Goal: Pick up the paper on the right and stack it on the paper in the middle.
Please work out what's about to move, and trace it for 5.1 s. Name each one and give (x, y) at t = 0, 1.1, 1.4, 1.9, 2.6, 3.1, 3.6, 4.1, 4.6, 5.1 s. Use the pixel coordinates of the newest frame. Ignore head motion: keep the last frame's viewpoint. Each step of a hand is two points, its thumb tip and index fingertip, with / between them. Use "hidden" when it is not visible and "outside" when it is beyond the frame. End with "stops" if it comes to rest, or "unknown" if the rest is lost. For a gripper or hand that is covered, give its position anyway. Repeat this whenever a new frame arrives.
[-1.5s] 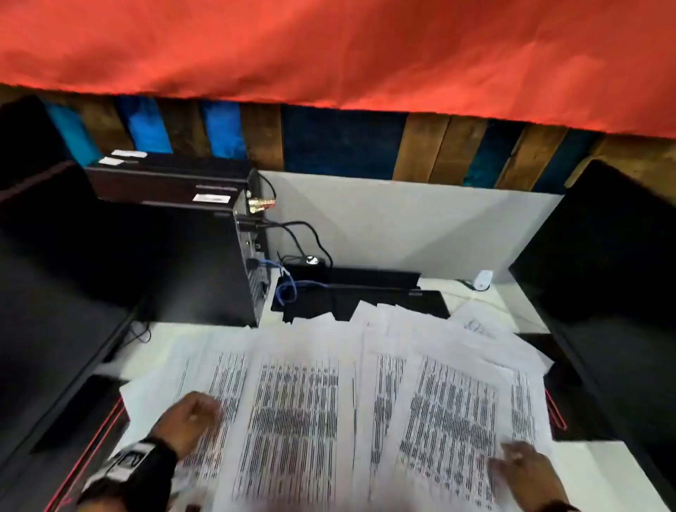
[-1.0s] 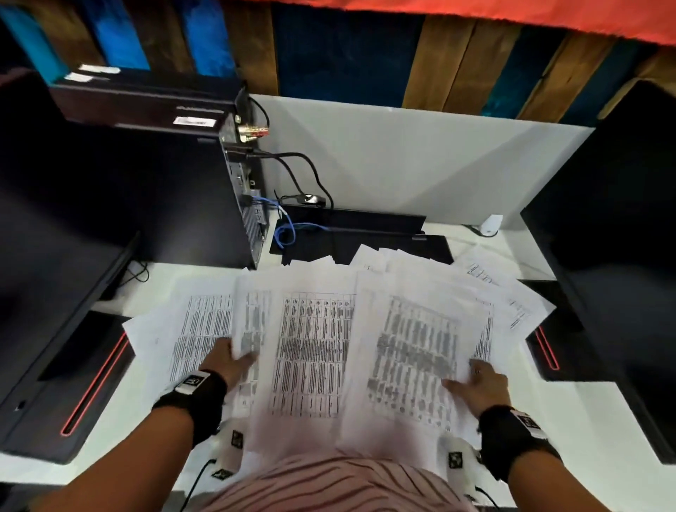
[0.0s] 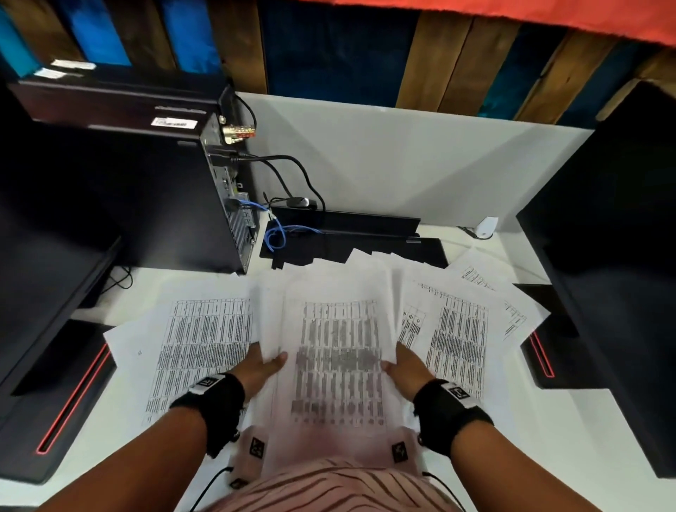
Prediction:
stack of printed papers: (336, 361) (319, 365) (320, 365) (314, 370) (315, 370) (285, 378) (321, 363) (323, 361) (323, 362) (306, 392)
bunch of printed sheets: (457, 343) (457, 343) (451, 336) (450, 340) (500, 271) (369, 318) hidden hidden hidden hidden
bunch of printed sheets: hidden hidden hidden hidden (426, 363) (426, 355) (425, 349) (423, 343) (471, 280) (408, 271)
left hand: (290, 348)/(268, 343) (278, 357)/(257, 336) (274, 363)/(269, 348) (273, 370)/(267, 344) (274, 369)/(261, 340) (273, 334)/(262, 337) (279, 370)/(251, 344) (282, 366)/(250, 343) (279, 371)/(252, 344) (273, 332)/(259, 317)
right hand: (377, 359)/(387, 348) (389, 352)/(382, 342) (397, 348)/(397, 338) (459, 356)/(507, 367) (544, 286)/(551, 276) (409, 322)/(418, 309) (441, 350)/(463, 348) (422, 356)/(437, 343) (518, 275)/(521, 261) (480, 269)/(490, 250)

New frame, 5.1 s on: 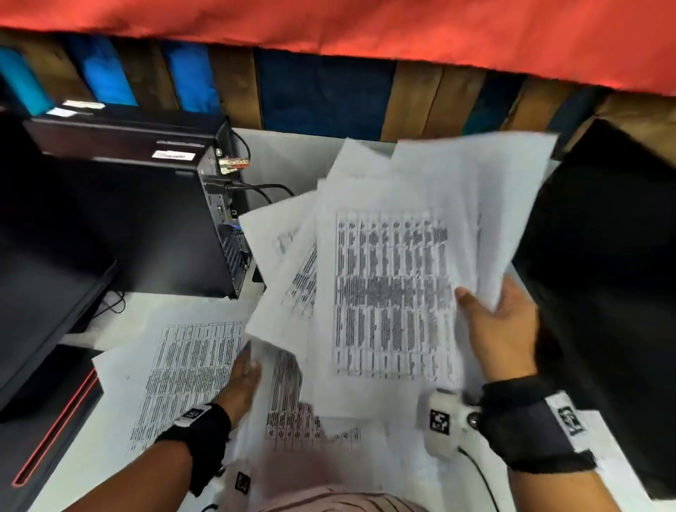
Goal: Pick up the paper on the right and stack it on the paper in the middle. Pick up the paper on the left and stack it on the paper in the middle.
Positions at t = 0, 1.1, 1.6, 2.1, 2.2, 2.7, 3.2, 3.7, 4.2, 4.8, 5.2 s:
stack of printed papers: (296, 417) (330, 387) (321, 379) (315, 384) (314, 383) (313, 383) (313, 383) (329, 383) (315, 391) (316, 391) (325, 387)
bunch of printed sheets: hidden (418, 335) (418, 335) (418, 341) (419, 339) (441, 338) (446, 249) hidden hidden hidden hidden
left hand: (262, 355)/(250, 341) (270, 359)/(269, 362) (281, 373)/(258, 342) (265, 399)/(251, 356) (265, 400)/(253, 356) (266, 399)/(256, 355) (263, 403)/(255, 358) (269, 363)/(253, 353) (262, 401)/(253, 357) (259, 404)/(259, 366) (288, 397)/(270, 359)
right hand: (460, 287)/(468, 269) (402, 365)/(400, 363) (372, 376)/(381, 361) (408, 374)/(440, 365) (404, 374)/(437, 373) (461, 357)/(480, 365) (488, 265)/(492, 258) (393, 369)/(394, 361) (384, 372)/(401, 364) (389, 375)/(391, 362) (374, 348)/(366, 361)

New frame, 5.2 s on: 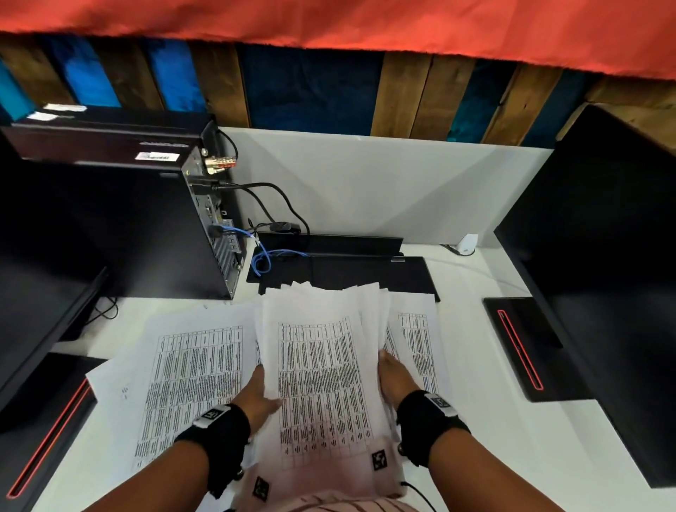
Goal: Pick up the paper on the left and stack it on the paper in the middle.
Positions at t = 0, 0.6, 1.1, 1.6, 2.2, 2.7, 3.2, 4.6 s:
stack of printed papers: (321, 386) (339, 362) (348, 382) (355, 383) (355, 387) (386, 385) (339, 376) (360, 374)
bunch of printed sheets: (192, 384) (192, 384) (190, 392) (215, 379) (214, 224) (312, 353) hidden hidden
bunch of printed sheets: hidden hidden hidden hidden (203, 390) (203, 390) (203, 390) (239, 384)
left hand: (285, 398)/(265, 360) (289, 388)/(284, 355) (162, 436)/(87, 432) (181, 398)/(164, 394) (156, 249)/(142, 208) (282, 362)/(265, 343) (296, 387)/(277, 342) (217, 389)/(196, 354)
right hand: (370, 345)/(363, 358) (369, 354)/(379, 343) (381, 372)/(390, 366) (385, 377)/(396, 371) (391, 378)/(400, 369) (416, 354)/(415, 361) (376, 356)/(398, 355) (390, 387)/(403, 389)

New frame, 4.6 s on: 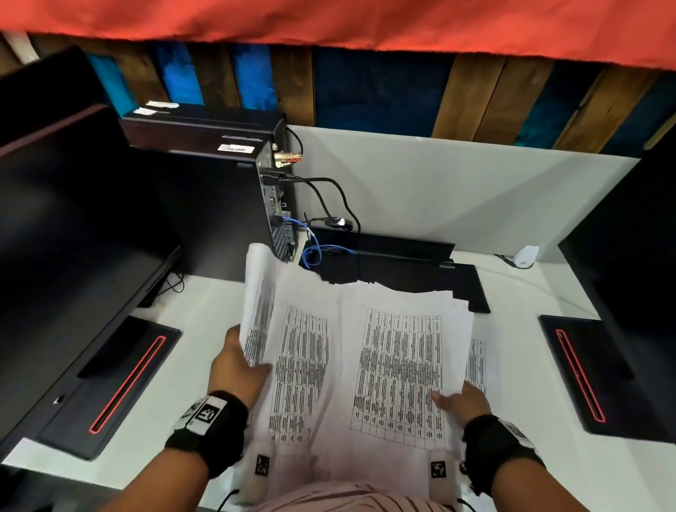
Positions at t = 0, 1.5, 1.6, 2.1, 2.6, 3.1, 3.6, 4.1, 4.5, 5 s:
stack of printed papers: (399, 375) (385, 392) (393, 393) (401, 394) (404, 398) (403, 400) (389, 385) (392, 381) (411, 378) (440, 379)
bunch of printed sheets: (294, 359) (309, 338) (310, 340) (307, 362) (332, 339) (331, 278) hidden hidden hidden hidden
left hand: (267, 365)/(251, 331) (338, 365)/(326, 345) (344, 372)/(336, 360) (288, 365)/(261, 366) (296, 348)/(297, 337) (255, 254)/(260, 240) (318, 373)/(291, 340) (331, 346)/(325, 318) (341, 344)/(313, 338) (315, 369)/(274, 360)
right hand: (430, 392)/(444, 396) (423, 390)/(442, 377) (432, 394)/(448, 379) (443, 394)/(455, 390) (444, 401)/(454, 391) (443, 399)/(451, 393) (459, 374)/(467, 378) (462, 369)/(461, 371) (443, 390)/(452, 373) (472, 396)/(479, 395)

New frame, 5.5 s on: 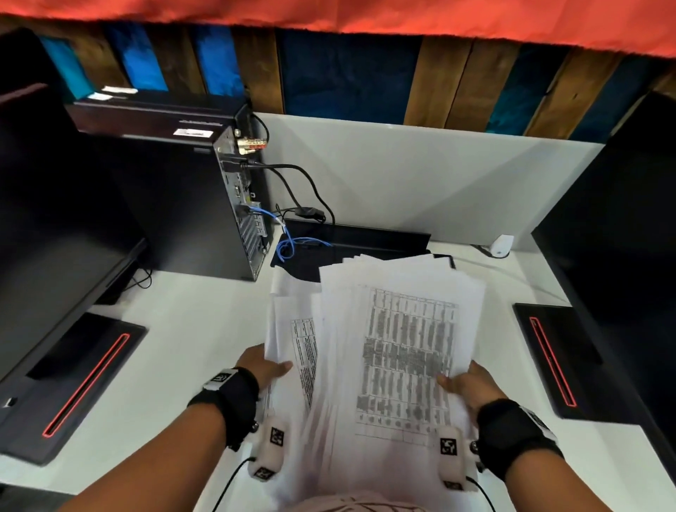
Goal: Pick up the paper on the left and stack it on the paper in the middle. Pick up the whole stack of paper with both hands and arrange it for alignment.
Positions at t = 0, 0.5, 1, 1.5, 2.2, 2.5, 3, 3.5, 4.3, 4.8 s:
stack of printed papers: (399, 364) (349, 373) (330, 377) (321, 379) (297, 379) (332, 374) (354, 334) (382, 273) (437, 298) (444, 316)
bunch of printed sheets: (458, 350) (458, 350) (458, 350) (421, 367) (370, 358) hidden hidden hidden hidden hidden
loose printed sheets: hidden hidden hidden hidden hidden hidden hidden (326, 405) (299, 373) (299, 377)
left hand: (291, 362)/(282, 356) (288, 342)/(270, 359) (285, 352)/(271, 366) (282, 383)/(259, 368) (284, 350)/(267, 350) (286, 345)/(271, 349) (311, 347)/(304, 309) (317, 299)/(310, 263) (298, 381)/(242, 352) (290, 389)/(249, 324)
right hand: (432, 378)/(442, 371) (394, 371)/(406, 347) (377, 379)/(380, 351) (414, 379)/(434, 378) (416, 336)/(429, 331) (391, 369)/(398, 362) (389, 361)/(409, 342) (428, 316)/(438, 313) (473, 309)/(484, 296) (484, 326)/(495, 307)

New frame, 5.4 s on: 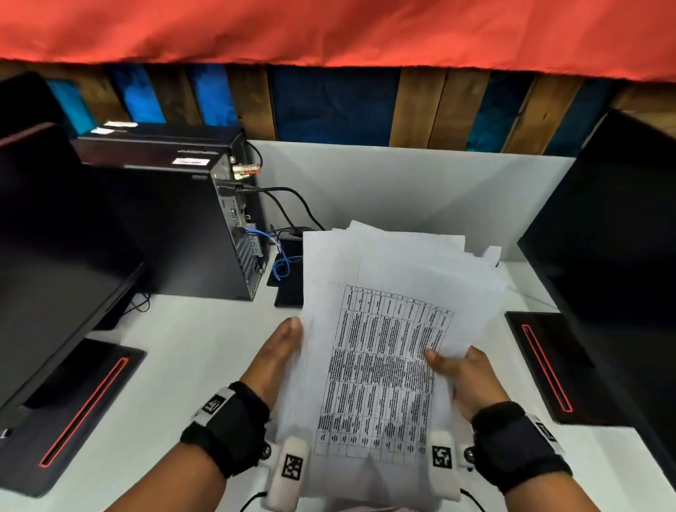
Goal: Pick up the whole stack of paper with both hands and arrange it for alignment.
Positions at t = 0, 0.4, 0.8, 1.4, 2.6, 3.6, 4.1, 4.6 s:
stack of printed papers: (382, 364) (383, 317) (368, 314) (370, 320) (367, 329) (367, 334) (372, 331) (372, 324)
left hand: (309, 324)/(317, 318) (323, 330)/(325, 305) (329, 287)/(300, 252) (307, 229)/(310, 236) (302, 244)/(300, 250) (301, 254)/(287, 254) (301, 272)/(299, 265) (329, 293)/(313, 262)
right hand: (426, 353)/(434, 350) (430, 327)/(431, 320) (427, 302)/(511, 244) (441, 263)/(435, 260) (422, 290)/(441, 271) (427, 308)/(450, 276) (441, 300)/(490, 261) (408, 320)/(456, 268)

